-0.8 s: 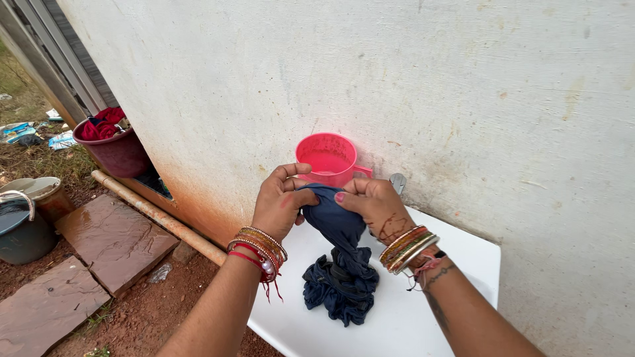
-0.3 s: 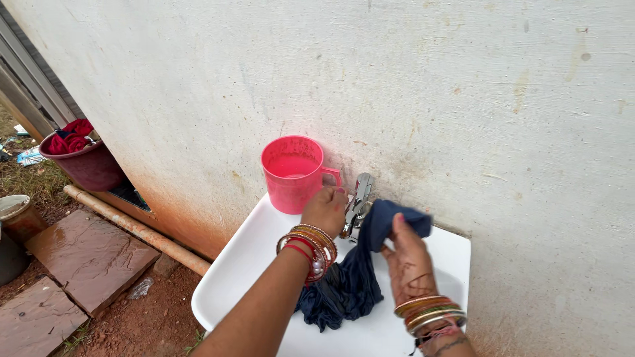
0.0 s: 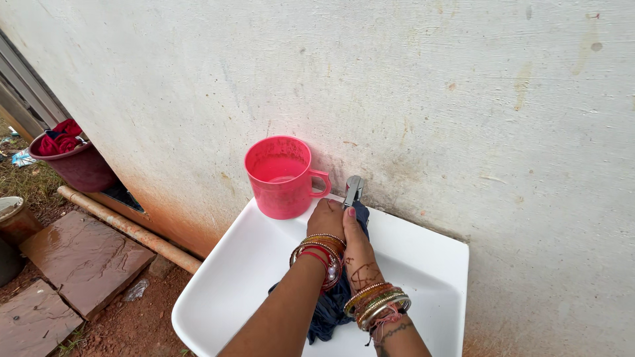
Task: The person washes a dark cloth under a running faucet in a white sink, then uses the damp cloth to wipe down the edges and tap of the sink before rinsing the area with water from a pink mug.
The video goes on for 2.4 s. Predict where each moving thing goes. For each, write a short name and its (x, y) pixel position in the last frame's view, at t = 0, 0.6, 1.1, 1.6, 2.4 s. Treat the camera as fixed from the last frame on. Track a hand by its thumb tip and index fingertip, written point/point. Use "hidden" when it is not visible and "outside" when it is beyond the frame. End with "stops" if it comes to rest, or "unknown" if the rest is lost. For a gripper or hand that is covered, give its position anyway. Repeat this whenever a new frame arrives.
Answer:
dark blue cloth: (335, 293) (331, 284) (345, 276) (339, 275) (344, 271)
left hand: (334, 198)/(334, 209) (336, 194)/(345, 189) (336, 196)/(345, 193) stops
right hand: (354, 209)/(337, 218) (350, 217)/(340, 222) (353, 238)/(359, 223) (348, 234)/(356, 203) (358, 240)/(357, 197)

